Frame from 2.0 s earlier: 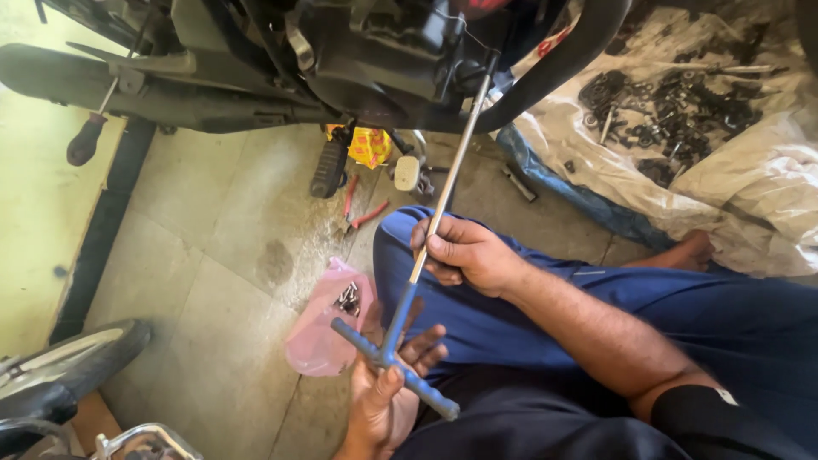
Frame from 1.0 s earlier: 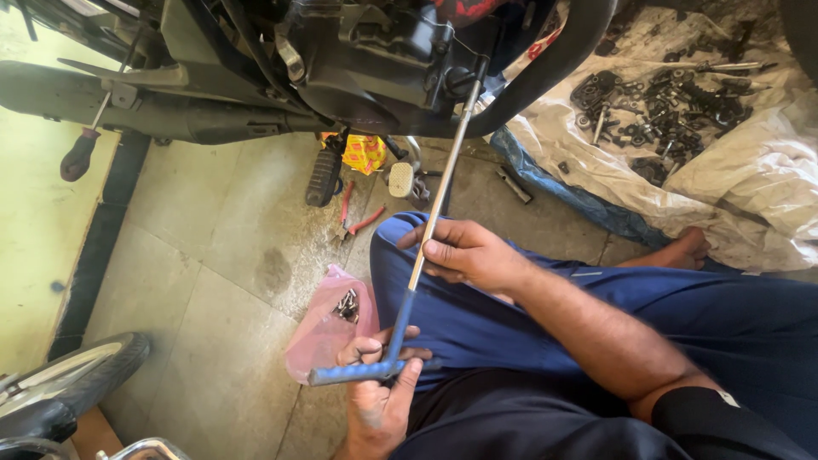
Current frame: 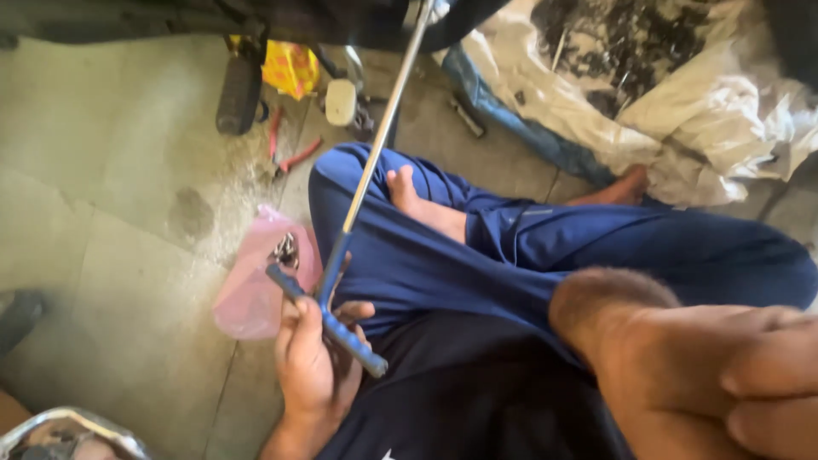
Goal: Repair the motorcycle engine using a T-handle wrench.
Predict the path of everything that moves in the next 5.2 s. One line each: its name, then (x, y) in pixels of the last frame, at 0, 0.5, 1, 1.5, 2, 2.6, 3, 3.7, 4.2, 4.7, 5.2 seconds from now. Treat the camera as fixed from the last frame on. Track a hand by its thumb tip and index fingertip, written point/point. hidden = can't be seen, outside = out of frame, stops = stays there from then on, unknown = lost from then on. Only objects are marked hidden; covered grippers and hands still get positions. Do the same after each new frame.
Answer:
T-handle wrench with blue grip: (360, 194) (358, 193) (376, 212) (393, 196) (397, 199) (393, 203) (393, 202) (397, 204) (380, 206) (392, 209) (387, 213)
left hand: (304, 303)/(321, 274) (356, 339)/(301, 260) (291, 311)/(393, 339) (171, 303)/(211, 314) (391, 162)/(381, 131) (430, 146)/(420, 65) (453, 105)/outside (444, 50)/(444, 19) (442, 53)/(437, 11) (443, 52)/(438, 9) (445, 50)/(437, 21)
right hand: (746, 416)/(695, 419) (593, 296)/(610, 338) (371, 311)/(331, 299) (358, 283)/(351, 268) (366, 283)/(350, 265) (376, 284)/(347, 266) (377, 285)/(339, 252) (383, 277)/(358, 260) (372, 271)/(348, 249) (374, 282)/(354, 255) (381, 281)/(356, 252)

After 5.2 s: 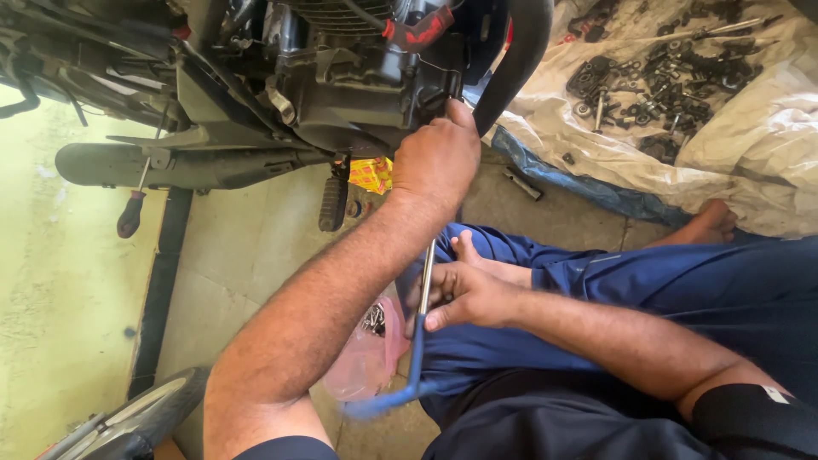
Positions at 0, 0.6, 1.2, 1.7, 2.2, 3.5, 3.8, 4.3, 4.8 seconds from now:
T-handle wrench with blue grip: (428, 268) (442, 295) (416, 294) (424, 299) (464, 292) (432, 302) (431, 295) (399, 289) (393, 316)
silver bolt: hidden hidden (349, 180) (357, 214) (429, 265) (365, 345) (372, 341) (357, 363) (337, 372)
silver bolt: hidden (415, 168) (482, 98) (466, 123) hidden hidden hidden hidden hidden
left hand: (456, 130)/(445, 111) (432, 198)/(414, 180) (357, 189)/(376, 184) (363, 222)/(382, 217) (454, 274)/(442, 275) (325, 356)/(373, 347) (359, 347)/(381, 346) (379, 401)/(369, 381) (362, 403)/(349, 385)
right hand: (429, 327)/(409, 304) (453, 297)/(452, 274) (485, 120)/(493, 108) (466, 125)/(480, 116) (461, 108)/(471, 102) (453, 254)/(454, 246) (451, 241)/(448, 227) (420, 233)/(399, 197) (480, 241)/(478, 230)

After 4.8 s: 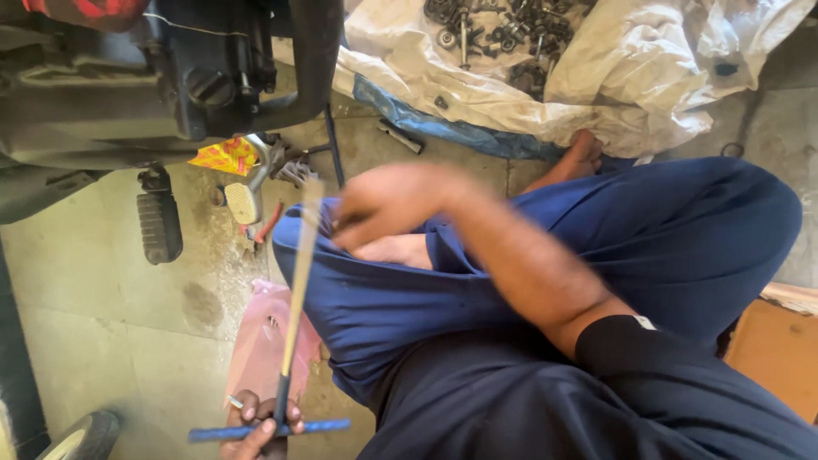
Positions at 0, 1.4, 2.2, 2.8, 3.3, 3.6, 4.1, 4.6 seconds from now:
T-handle wrench with blue grip: (295, 319) (372, 292) (372, 292) (372, 292) (372, 292) (372, 292) (372, 292) (359, 318)
silver bolt: (236, 402) (248, 147) (262, 157) (324, 207) (341, 188) (348, 182) hidden hidden
silver bolt: hidden hidden (286, 100) (358, 184) (372, 166) (380, 162) hidden hidden
silver bolt: hidden (378, 149) (390, 112) (302, 83) (289, 96) (284, 80) hidden hidden
left hand: (274, 426)/(256, 411) (282, 99)/(272, 95) (275, 118)/(290, 113) (353, 199)/(341, 204) (368, 178)/(355, 184) (375, 172)/(363, 179) (403, 128)/(410, 129) (340, 386)/(334, 352)
right hand: (350, 237)/(351, 220) (380, 168)/(384, 125) (391, 128)/(396, 89) (316, 103)/(325, 86) (287, 117)/(306, 104) (292, 99)/(300, 86) (394, 194)/(422, 201) (394, 247)/(393, 262)

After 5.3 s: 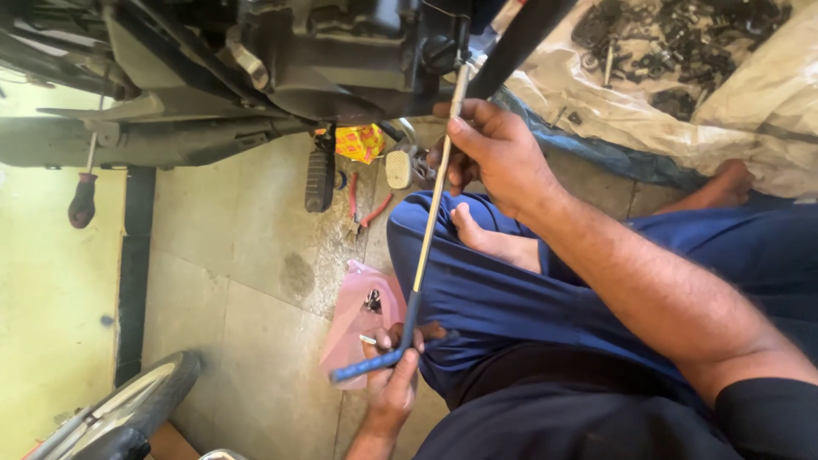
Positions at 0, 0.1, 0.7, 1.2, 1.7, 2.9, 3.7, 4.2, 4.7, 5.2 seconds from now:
T-handle wrench with blue grip: (427, 249) (425, 252) (428, 269) (428, 278) (420, 282) (419, 279) (417, 274) (420, 264) (412, 279) (437, 260)
silver bolt: (368, 340) (373, 341) (373, 403) (412, 405) (390, 388) (296, 408) (344, 366) (461, 417) (285, 394) hidden
left hand: (419, 352)/(396, 343) (418, 362)/(399, 347) (429, 367)/(394, 375) (420, 397)/(412, 380) (404, 424)/(403, 414) (345, 396)/(342, 399) (388, 360)/(384, 352) (450, 392)/(435, 400) (309, 431)/(354, 398) (498, 357)/(496, 352)
right hand: (454, 119)/(439, 113) (449, 119)/(434, 114) (426, 270)/(420, 271) (414, 320)/(395, 321) (411, 303)/(398, 297) (409, 350)/(409, 333) (410, 348)/(402, 329) (414, 357)/(404, 353) (421, 367)/(400, 336) (399, 340)/(374, 341)

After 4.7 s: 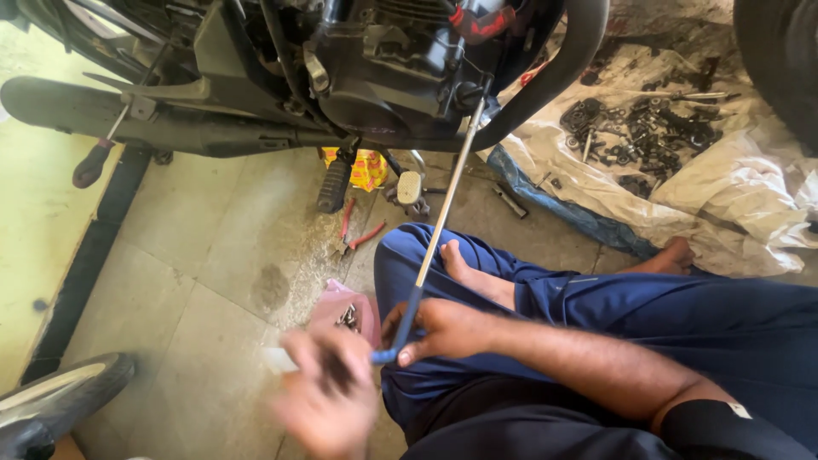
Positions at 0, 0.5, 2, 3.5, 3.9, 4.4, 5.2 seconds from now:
T-handle wrench with blue grip: (431, 253) (443, 254) (454, 241) (445, 242) stops
silver bolt: (279, 359) hidden hidden (515, 368) (332, 298) stops
left hand: (297, 399)/(344, 374) (466, 376)/(463, 374) (340, 304)/(352, 289) (366, 330)/(371, 324) (342, 306)/(351, 290) (413, 385)/(418, 377) (319, 311)/(341, 309)
right hand: (401, 365)/(383, 335) (395, 324)/(364, 329) (405, 350)/(398, 326) (402, 351)/(385, 338) (418, 344)/(409, 320) (429, 350)/(412, 340) (454, 381)/(446, 368)

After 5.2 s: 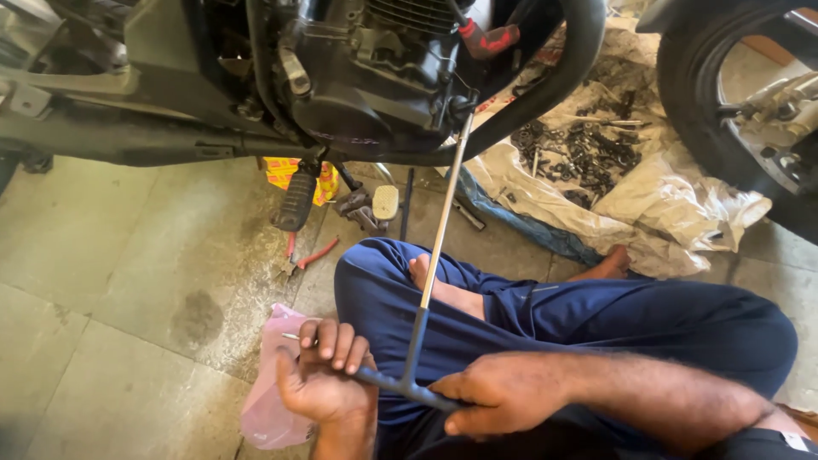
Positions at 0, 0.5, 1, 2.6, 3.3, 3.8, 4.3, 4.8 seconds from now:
T-handle wrench with blue grip: (432, 271) (439, 266) (433, 268) (452, 300) (455, 278) (450, 288) (477, 254) (470, 281)
silver bolt: (291, 336) (290, 334) (288, 332) (504, 400) (328, 307) (318, 317) (331, 313) hidden
left hand: (279, 350)/(306, 347) (301, 369)/(312, 357) (281, 342)/(308, 342) (507, 425)/(493, 382) (334, 304)/(351, 319) (343, 337)/(360, 342) (360, 314)/(368, 314) (379, 283)/(397, 310)
right hand: (448, 422)/(429, 408) (365, 389)/(339, 353) (450, 418)/(425, 389) (464, 386)/(431, 359) (495, 359)/(483, 328) (436, 365)/(443, 344) (407, 347)/(428, 277) outside/(438, 387)

